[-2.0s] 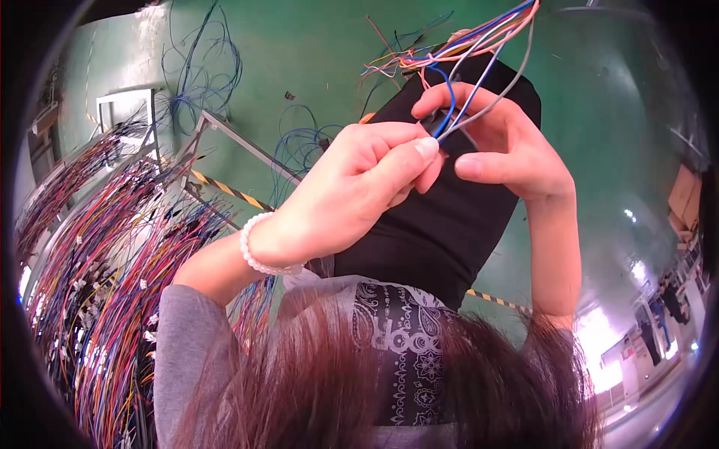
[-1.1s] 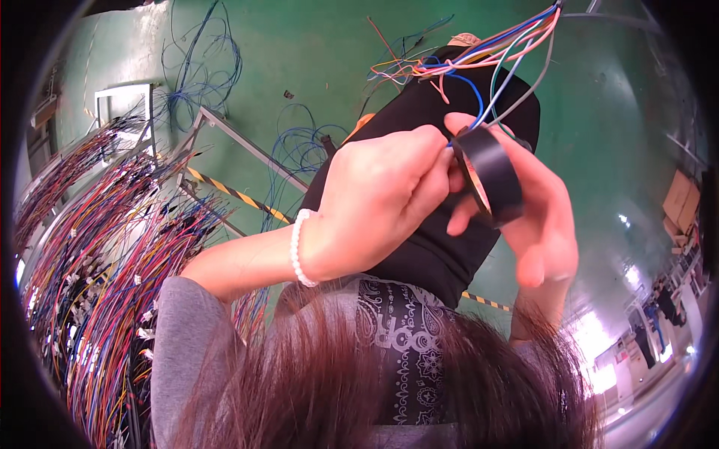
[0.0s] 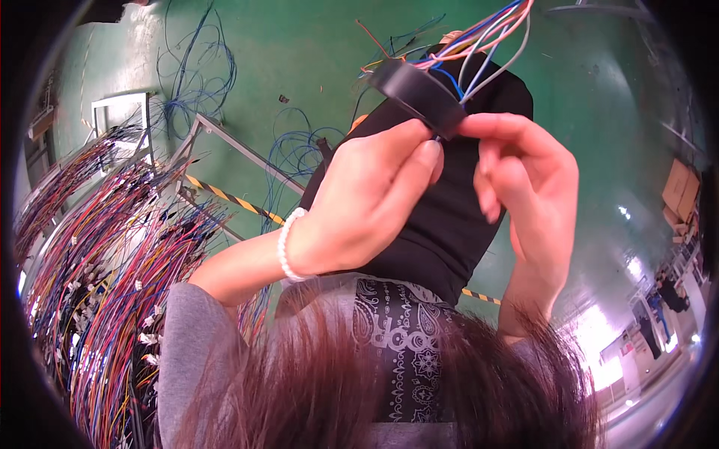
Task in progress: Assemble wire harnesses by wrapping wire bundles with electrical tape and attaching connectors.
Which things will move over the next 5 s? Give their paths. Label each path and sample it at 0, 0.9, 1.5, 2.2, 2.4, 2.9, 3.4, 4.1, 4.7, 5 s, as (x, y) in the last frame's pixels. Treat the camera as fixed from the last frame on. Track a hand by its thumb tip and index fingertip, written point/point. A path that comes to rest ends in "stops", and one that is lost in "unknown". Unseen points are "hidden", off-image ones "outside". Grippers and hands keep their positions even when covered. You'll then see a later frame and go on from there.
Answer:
black electrical tape roll: (418, 95) (487, 119) (462, 103) (446, 79) (452, 99) (538, 133) (490, 106) (550, 184) (556, 154) (541, 169)
multicolored wire harness with black trunk: (485, 47) (488, 27) (524, 46) (517, 34) (540, 56) (543, 42) (555, 49) (541, 57) (569, 68) (568, 69)
left hand: (432, 156)/(421, 162) (410, 137)/(411, 145) (441, 163)/(436, 200) (435, 177)/(429, 176) (467, 205)/(451, 227) (441, 192)/(429, 203) (469, 212)/(455, 223) (458, 190)/(429, 211) (484, 222)/(450, 234) (480, 223)/(445, 239)
right hand: (498, 153)/(472, 121) (498, 114)/(441, 104) (466, 127)/(421, 94) (586, 144)/(501, 101) (487, 101)/(459, 75) (554, 160)/(481, 102) (525, 116)/(448, 50) (518, 157)/(537, 139) (527, 141)/(524, 132) (506, 157)/(496, 138)

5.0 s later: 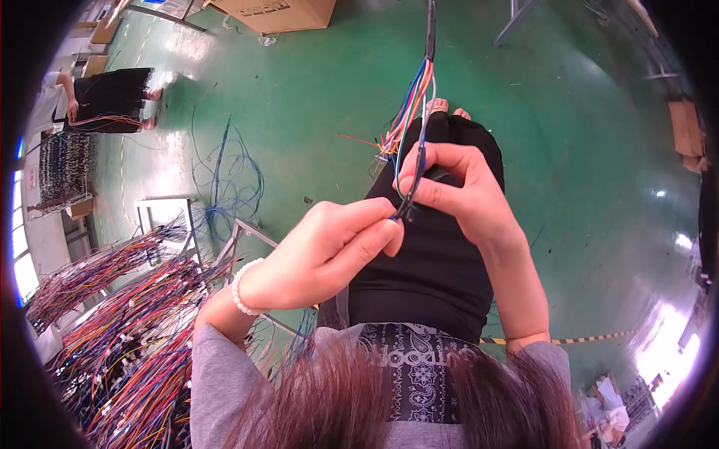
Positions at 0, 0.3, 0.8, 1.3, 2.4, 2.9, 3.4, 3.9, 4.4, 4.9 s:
black electrical tape roll: (442, 182) (439, 205) (435, 187) (453, 144) (448, 122) (441, 132) (438, 131) (441, 135) (476, 162) (433, 194)
multicolored wire harness with black trunk: (416, 107) (428, 110) (414, 111) (421, 97) (405, 92) (409, 93) (406, 92) (404, 94) (420, 99) (412, 105)
left hand: (389, 230)/(378, 250) (396, 230)/(380, 253) (384, 104)/(372, 76) (412, 91)/(413, 93) (394, 90)/(391, 102) (397, 95)/(398, 103) (395, 103)/(391, 101) (403, 111)/(396, 107) (338, 144)/(333, 152) (398, 168)/(400, 143)
right hand: (405, 186)/(400, 178) (410, 185)/(396, 184) (394, 193)/(399, 192) (413, 143)/(421, 139) (414, 110)/(422, 110) (398, 132)/(407, 129) (404, 122)/(404, 125) (411, 119)/(410, 119) (462, 127)/(460, 142) (418, 161)/(404, 163)

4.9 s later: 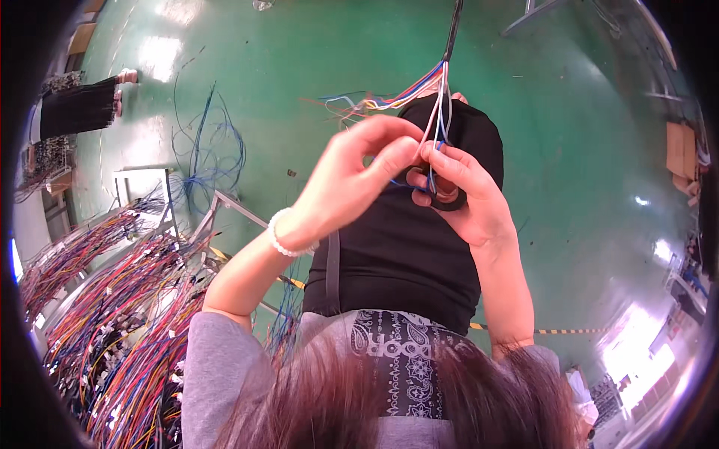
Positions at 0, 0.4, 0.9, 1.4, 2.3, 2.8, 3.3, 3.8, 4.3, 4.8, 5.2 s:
black electrical tape roll: (447, 193) (451, 205) (450, 177) (467, 185) (459, 176) (464, 181) (452, 170) (447, 158) (439, 176) (454, 183) (454, 173)
multicolored wire harness with black trunk: (434, 92) (438, 100) (429, 105) (440, 110) (434, 110) (434, 108) (422, 107) (427, 105) (423, 109) (433, 105) (427, 101)
left hand: (410, 159)/(413, 131) (399, 195)/(377, 172) (417, 183)/(417, 180) (425, 189)/(433, 177) (435, 193)/(434, 179) (429, 190)/(432, 174) (419, 196)/(414, 185) (406, 197)/(399, 190) (406, 218)/(398, 211) (403, 219)/(394, 211) (411, 173)/(422, 185)
right hand: (435, 155)/(417, 155) (435, 168)/(424, 164) (418, 174)/(414, 164) (437, 180)/(435, 180) (428, 166)/(426, 166) (439, 171)/(441, 162) (416, 170)/(417, 166) (412, 165)/(417, 163) (410, 171)/(405, 173) (422, 169)/(430, 170) (415, 167)/(424, 168)

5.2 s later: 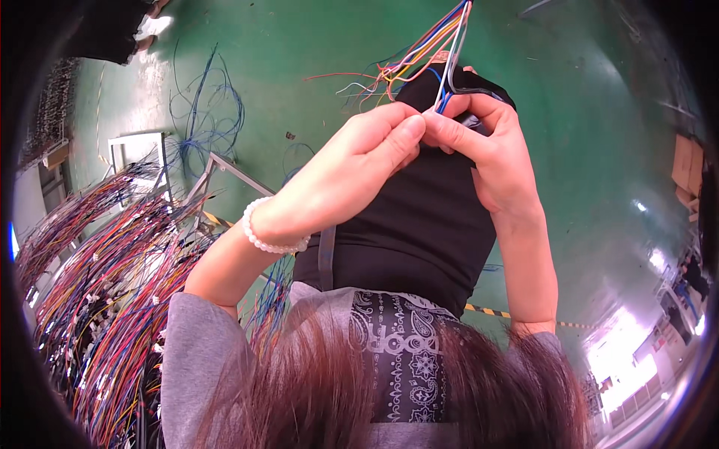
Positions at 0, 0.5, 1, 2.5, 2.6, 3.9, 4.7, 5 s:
black electrical tape roll: (472, 129) (451, 139) (424, 126) (441, 147) (442, 147) (419, 134) (363, 110) (382, 105)
multicolored wire harness with black trunk: (447, 47) (438, 41) (419, 30) (409, 43) (409, 44) (417, 39) (418, 41) (431, 37)
left hand: (425, 122)/(435, 140) (410, 126)/(406, 156) (395, 117)/(387, 169) (395, 147)/(392, 134) (396, 148)/(394, 131) (388, 133)/(390, 170) (398, 131)/(406, 167) (403, 131)/(403, 169)
right hand: (429, 117)/(439, 121) (436, 166)/(411, 111) (424, 136)/(384, 105) (418, 182)/(464, 145) (418, 186)/(464, 145) (429, 116)/(388, 107) (384, 102)/(368, 87) (417, 110)/(361, 86)

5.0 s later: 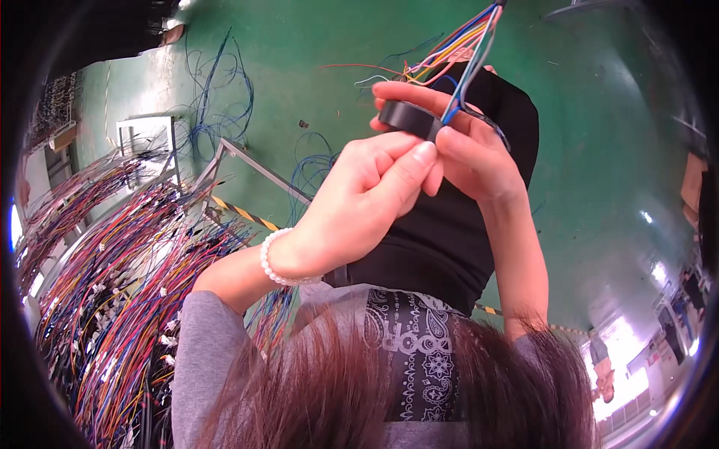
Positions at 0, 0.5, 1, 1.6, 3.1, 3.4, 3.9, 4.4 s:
black electrical tape roll: (409, 119) (419, 119) (384, 125) (394, 113) (493, 143) (499, 142) (506, 142) (535, 142)
multicolored wire harness with black trunk: (467, 51) (468, 53) (460, 40) (459, 48) (494, 60) (502, 68) (541, 77) (528, 60)
left hand: (430, 149)/(426, 188) (415, 192)/(439, 178) (414, 139)/(430, 201) (412, 170)/(411, 166) (422, 172)/(406, 185) (432, 177)/(416, 186) (477, 223)/(451, 242) (471, 226)/(442, 241)
right hand: (447, 132)/(387, 93) (505, 141)/(455, 115) (453, 156)/(338, 76) (486, 177)/(445, 116) (482, 159)/(449, 126) (454, 240)/(452, 243) (504, 119)/(517, 93) (490, 102)/(506, 98)

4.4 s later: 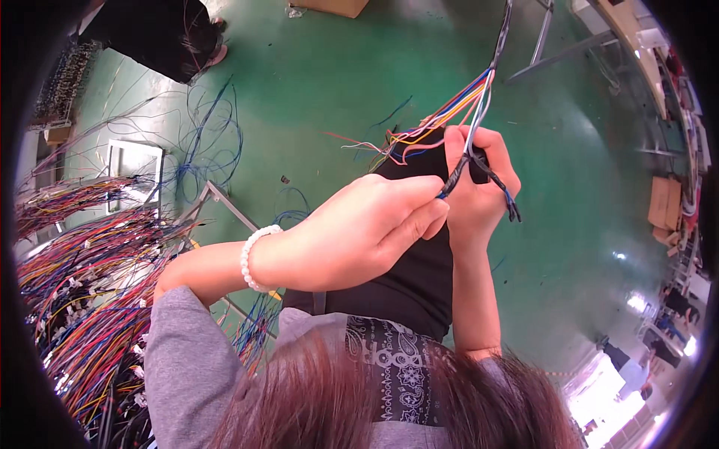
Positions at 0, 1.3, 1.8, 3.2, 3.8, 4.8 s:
black electrical tape roll: (480, 166) outside hidden hidden hidden hidden
multicolored wire harness with black trunk: (469, 108) outside hidden hidden hidden hidden
left hand: (436, 212)/(416, 228) outside unknown

